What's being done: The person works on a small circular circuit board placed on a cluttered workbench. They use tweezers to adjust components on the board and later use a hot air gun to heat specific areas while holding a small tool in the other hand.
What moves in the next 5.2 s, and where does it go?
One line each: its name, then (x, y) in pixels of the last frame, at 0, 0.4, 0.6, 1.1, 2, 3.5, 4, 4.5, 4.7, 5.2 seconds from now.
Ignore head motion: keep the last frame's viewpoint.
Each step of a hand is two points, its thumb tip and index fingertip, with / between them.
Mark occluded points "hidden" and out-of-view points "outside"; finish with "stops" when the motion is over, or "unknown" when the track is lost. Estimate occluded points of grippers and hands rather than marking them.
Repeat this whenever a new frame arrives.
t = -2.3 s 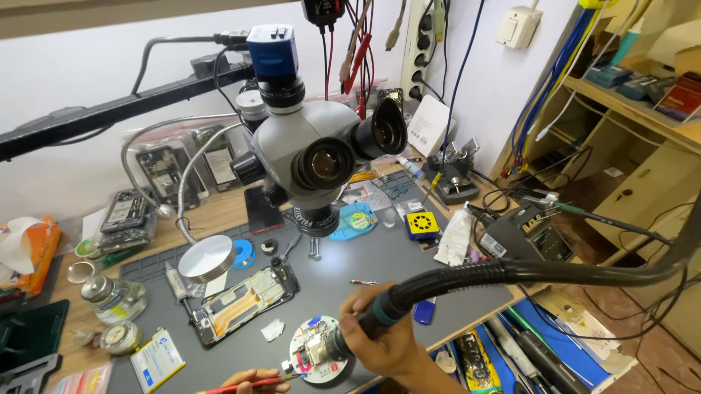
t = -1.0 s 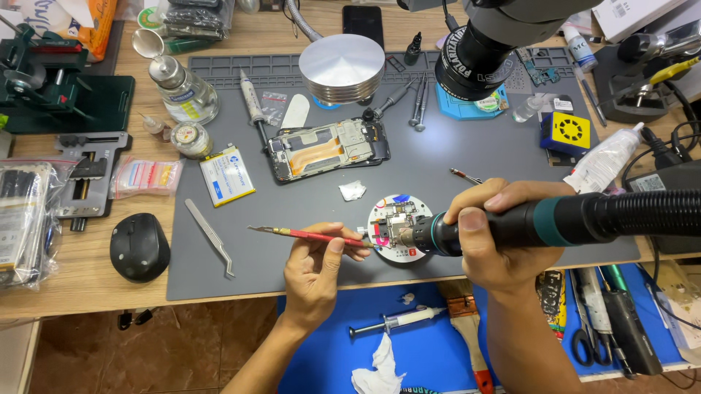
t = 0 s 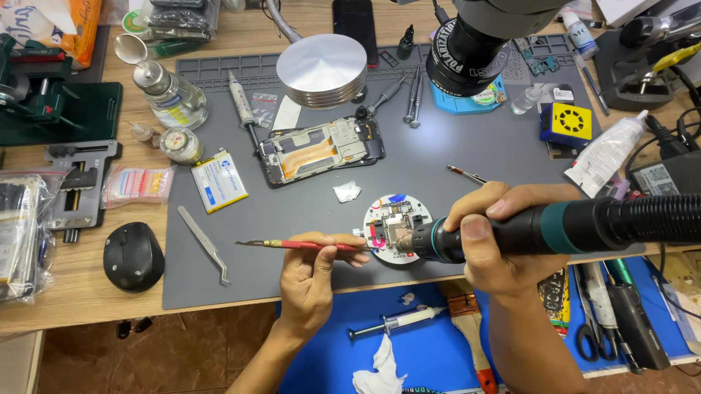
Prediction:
black and teal hot air gun: (524, 231) (520, 229) (518, 228) (521, 223) (517, 213) (507, 226) (494, 236) (555, 222) (565, 219) (568, 218)
red-handled blade tool: (305, 245) (303, 249) (300, 248) (304, 250) (305, 251) (305, 252) (305, 287) (378, 240) stops
left hand: (327, 250)/(332, 243) (337, 253)/(327, 240) (334, 252)/(326, 241) (338, 255)/(338, 244) (338, 255)/(337, 248) (339, 256)/(338, 248) (316, 261)/(327, 255) (387, 263)/(368, 236) (412, 274)/(366, 225) (396, 271)/(368, 246)
right hand: (473, 212)/(506, 207) (469, 209)/(503, 205) (469, 210)/(503, 206) (472, 204)/(504, 201) (467, 194)/(500, 189) (457, 210)/(490, 202) (445, 217)/(482, 206) (501, 202)/(537, 199) (512, 199)/(550, 197) (519, 200)/(550, 197)

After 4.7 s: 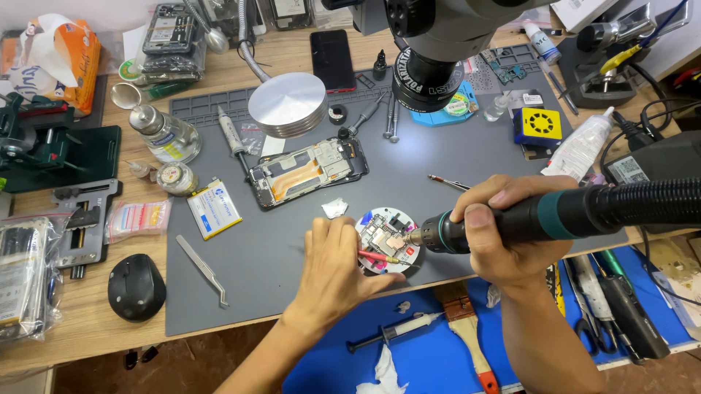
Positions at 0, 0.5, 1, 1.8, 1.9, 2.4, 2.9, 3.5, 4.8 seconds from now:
black and teal hot air gun: (521, 219) (526, 217) (540, 220) (532, 225) (527, 229) (521, 233) (532, 230) (529, 233) (508, 238)
red-handled blade tool: (365, 254) (369, 256) (367, 257) (266, 255) (254, 261) (278, 253) (281, 273) (352, 274) (350, 266)
left hand: (402, 283)/(355, 240) (388, 282)/(358, 260) (370, 281)/(351, 264) (295, 246)/(287, 252) (292, 246)/(280, 249) (320, 245)/(312, 242) (308, 250)/(316, 241) (410, 281)/(357, 272) (395, 272)/(349, 255)
right hand: (474, 205)/(506, 199) (481, 204)/(509, 199) (497, 202)/(526, 199) (488, 207)/(518, 204) (484, 210)/(512, 206) (480, 213)/(513, 208) (491, 210)/(522, 206) (488, 212)/(520, 208) (464, 221)/(495, 217)

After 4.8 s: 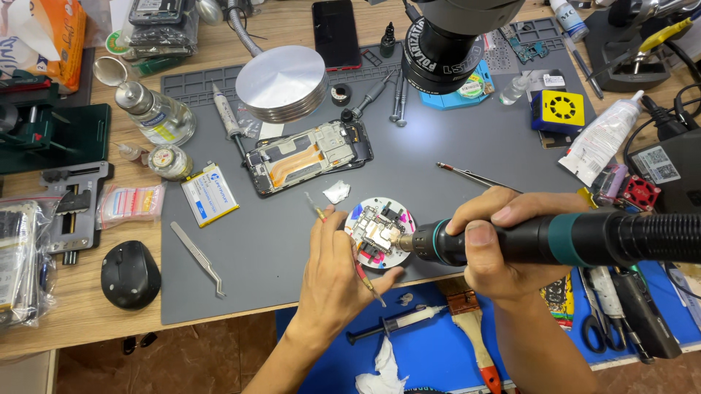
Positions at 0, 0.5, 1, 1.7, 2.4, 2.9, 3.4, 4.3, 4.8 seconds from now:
black and teal hot air gun: (528, 240) (513, 247) (499, 251) (485, 244) (485, 250) (482, 240) (485, 233) (493, 236) (494, 244)
red-handled blade tool: (350, 257) (348, 253) (347, 252) (348, 258) (310, 265) (252, 278) (236, 250) (270, 225) (287, 245)
left hand: (397, 264)/(349, 246) (399, 275)/(351, 234) (394, 274)/(355, 240) (390, 282)/(361, 231) (356, 287)/(302, 275) (285, 248)/(268, 249) (265, 245)/(291, 240) (292, 236)/(286, 221) (300, 252)/(302, 239)
right hand: (478, 219)/(513, 215) (463, 228)/(496, 220) (451, 233)/(485, 223) (438, 227)/(472, 216) (440, 232)/(473, 222) (434, 223)/(468, 213) (438, 218)/(475, 208) (443, 220)/(478, 210) (443, 228)/(478, 215)

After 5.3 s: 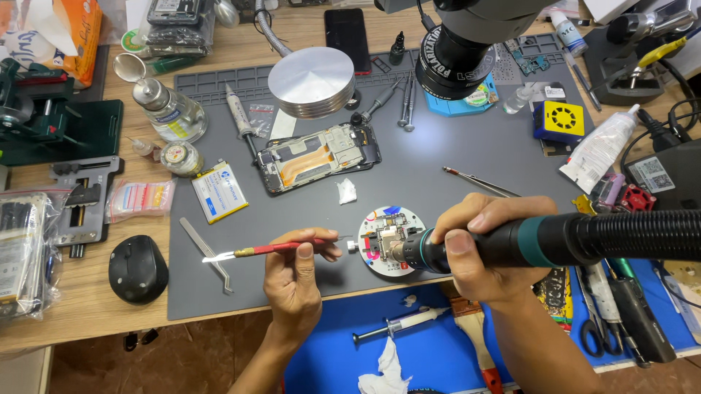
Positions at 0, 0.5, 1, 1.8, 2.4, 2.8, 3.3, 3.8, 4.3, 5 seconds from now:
black and teal hot air gun: (502, 244) (495, 235) (491, 235) (500, 236) (495, 247) (489, 245) (487, 232) (484, 232) (497, 241) (495, 233)
left hand: (304, 246)/(318, 237) (306, 248)/(310, 237) (309, 250)/(312, 240) (307, 251)/(307, 242) (309, 251)/(310, 243) (305, 255)/(305, 247) stops
right hand: (454, 228)/(486, 216) (449, 222)/(482, 210) (445, 221)/(477, 210) (452, 222)/(488, 210) (449, 233)/(481, 221) (443, 231)/(476, 219) (440, 220)/(475, 210) (437, 219)/(469, 209) (447, 228)/(479, 215) (447, 220)/(480, 210)

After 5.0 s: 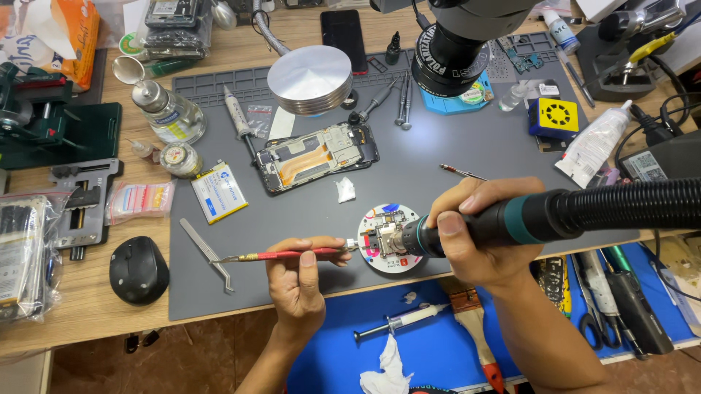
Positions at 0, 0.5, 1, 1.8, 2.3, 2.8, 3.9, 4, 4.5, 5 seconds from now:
black and teal hot air gun: (493, 225) (489, 234) (478, 240) (476, 238) (476, 231) (468, 221) (478, 200) (482, 203) (476, 234) (471, 235)
right hand: (446, 214)/(478, 203) (438, 222)/(470, 210) (429, 227)/(462, 216) (428, 227)/(460, 214) (432, 220)/(464, 209) (423, 212)/(455, 197) (432, 190)/(465, 179) (441, 191)/(471, 182) (434, 222)/(464, 210) (425, 224)/(457, 210)

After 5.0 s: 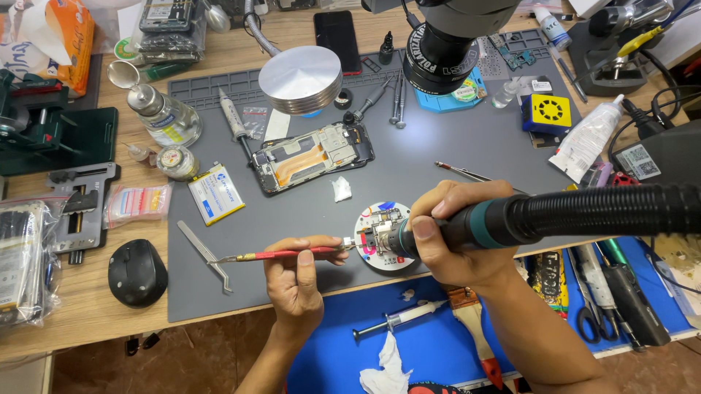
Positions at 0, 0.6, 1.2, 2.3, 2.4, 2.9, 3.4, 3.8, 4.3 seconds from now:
black and teal hot air gun: (462, 230) (474, 237) (474, 240) (488, 200) (482, 195) (461, 206) (472, 233) (474, 232) (479, 237)
right hand: (417, 220)/(448, 206) (428, 224)/(459, 213) (429, 228)/(459, 215) (446, 185)/(476, 177) (441, 182)/(472, 172) (417, 198)/(447, 185) (428, 223)/(460, 212) (430, 221)/(461, 207) (433, 223)/(464, 212)

